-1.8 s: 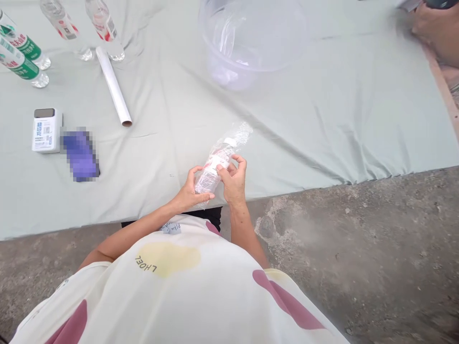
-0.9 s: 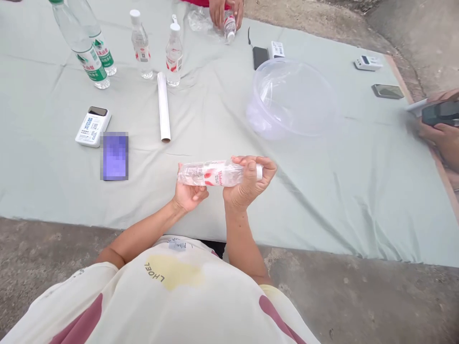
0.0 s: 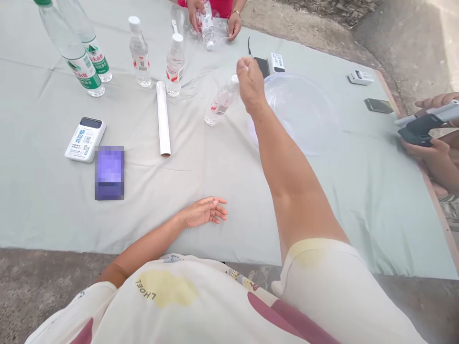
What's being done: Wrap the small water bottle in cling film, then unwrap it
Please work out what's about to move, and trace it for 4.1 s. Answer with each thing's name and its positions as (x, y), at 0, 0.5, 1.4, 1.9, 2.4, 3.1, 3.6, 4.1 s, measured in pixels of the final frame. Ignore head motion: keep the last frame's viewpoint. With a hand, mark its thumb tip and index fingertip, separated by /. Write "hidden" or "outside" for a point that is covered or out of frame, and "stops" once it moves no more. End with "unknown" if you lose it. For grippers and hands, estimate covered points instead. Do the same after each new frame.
small water bottle with red and white label: (175, 67) (175, 67) (175, 67) (175, 67) (175, 67) (175, 67) (186, 123) (201, 198)
sheet of clear cling film: (272, 109) (273, 115) (210, 190) (223, 207) (218, 213) (214, 209) (221, 214) (221, 214)
left hand: (219, 201)/(226, 203) (220, 202)/(227, 203) (211, 199)/(207, 198) (187, 204)/(185, 202) (187, 203)/(184, 205) (182, 106)/(172, 86) unknown
right hand: (239, 62)/(239, 64) (271, 105)/(274, 108) (233, 203)/(234, 197) (265, 215)/(268, 209) (196, 213)/(199, 183) (191, 219)/(194, 180) (190, 218)/(194, 178) (189, 215)/(195, 179)

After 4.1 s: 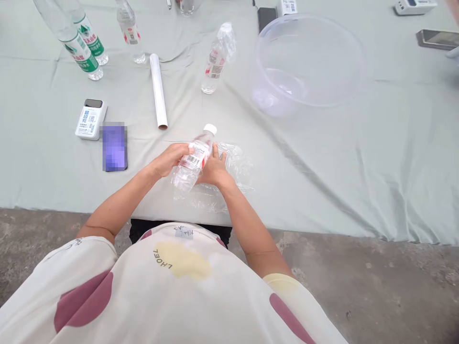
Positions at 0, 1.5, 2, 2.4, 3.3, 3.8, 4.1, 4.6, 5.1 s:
small water bottle with red and white label: (194, 161) (194, 175) (194, 174) (195, 174) (191, 177) (192, 174) (193, 176) (219, 174) (245, 187)
sheet of clear cling film: (219, 177) (216, 183) (215, 177) (217, 184) (214, 184) (219, 176) (222, 174) (233, 174) (252, 180)
left hand: (194, 156)/(192, 161) (199, 172)/(188, 172) (197, 170)/(189, 169) (198, 170)/(188, 170) (192, 165)/(182, 163) (184, 181)/(182, 182) (193, 198)/(191, 183) (225, 217)/(233, 204) unknown
right hand: (189, 184)/(194, 150) (213, 154)/(202, 141) (195, 215)/(197, 206) (215, 215)/(210, 211) (195, 200)/(189, 191) (199, 164)/(193, 157) (186, 162)/(186, 155) (231, 167)/(227, 163) (238, 183)/(246, 173)

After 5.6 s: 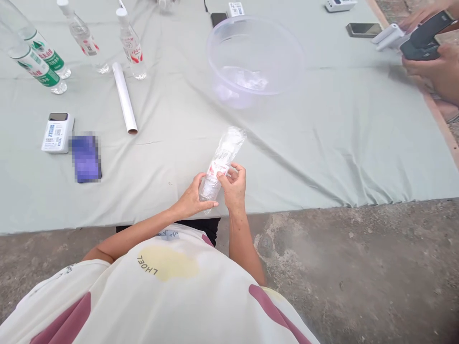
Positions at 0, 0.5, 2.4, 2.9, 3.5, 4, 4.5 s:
small water bottle with red and white label: (218, 172) (191, 172) (172, 64) stops
sheet of clear cling film: (222, 162) (192, 171) (173, 61) stops
sheet of clear cling film: (245, 78) (245, 78) (245, 78) (245, 78) (245, 78) (201, 110) (187, 128)
left hand: (218, 203)/(209, 176) (164, 200)/(178, 174) (180, 164)/(188, 168) unknown
right hand: (218, 173)/(228, 165) (227, 136)/(212, 133) (200, 57)/(204, 62) (237, 66)/(238, 67) (246, 61)/(247, 66) (204, 121)/(207, 120) (181, 134)/(187, 133)

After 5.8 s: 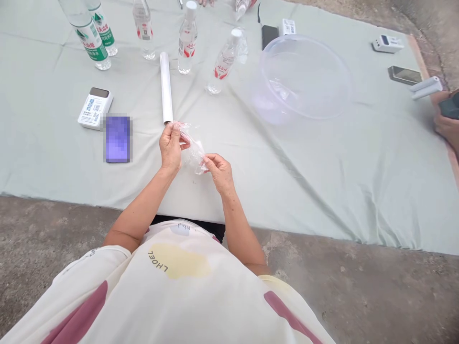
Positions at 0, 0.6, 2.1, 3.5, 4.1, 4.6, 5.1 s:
small water bottle with red and white label: (188, 40) (188, 40) (188, 40) (188, 40) (187, 42) (192, 63) (206, 172)
sheet of clear cling film: (191, 147) (207, 159) (208, 162) stops
left hand: (179, 122)/(185, 127) (204, 131)/(205, 141) (184, 143)/(179, 140) (186, 190)/(187, 153) (187, 193)/(187, 155) (187, 192)/(187, 154) (187, 188)/(182, 147)
right hand: (204, 157)/(201, 159) (213, 151)/(202, 156) (212, 184)/(209, 184) (218, 143)/(213, 137) (179, 60)/(197, 34) (196, 64)/(191, 64) (197, 155)/(189, 162)

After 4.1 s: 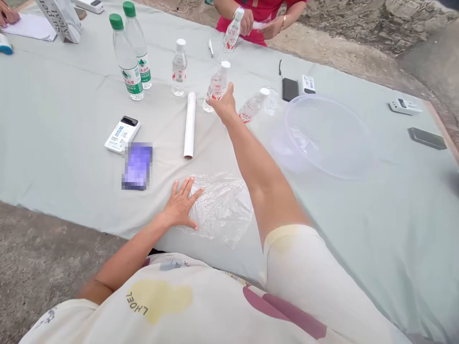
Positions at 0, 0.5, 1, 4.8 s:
small water bottle with red and white label: (217, 87) (220, 108) (221, 219) (206, 199)
right hand: (208, 102)/(228, 82) (226, 112)/(220, 109) (216, 199)/(205, 201) unknown

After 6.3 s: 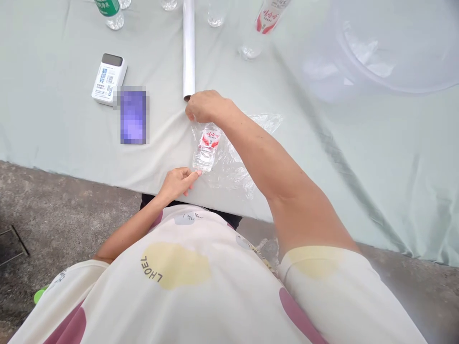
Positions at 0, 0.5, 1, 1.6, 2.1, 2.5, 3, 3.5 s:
small water bottle with red and white label: (208, 146) (208, 146) (227, 147) (261, 165) (277, 170) (284, 169) (267, 174) (305, 64)
sheet of clear cling film: (231, 153) (234, 152) (239, 154) (247, 162) (259, 162) (261, 162) (241, 178) (280, 90)
left hand: (199, 172)/(193, 184) (194, 174)/(194, 174) (218, 185)/(226, 177) (265, 234)/(269, 235) (267, 199)/(258, 178) (272, 205)/(269, 175) (228, 202)/(235, 170) (243, 133)/(253, 140)
right hand: (196, 118)/(192, 118) (219, 118)/(210, 124) (242, 139)/(232, 133) (255, 153)/(266, 139) (291, 166)/(291, 153) (295, 169)/(287, 157) (338, 144)/(309, 134) outside

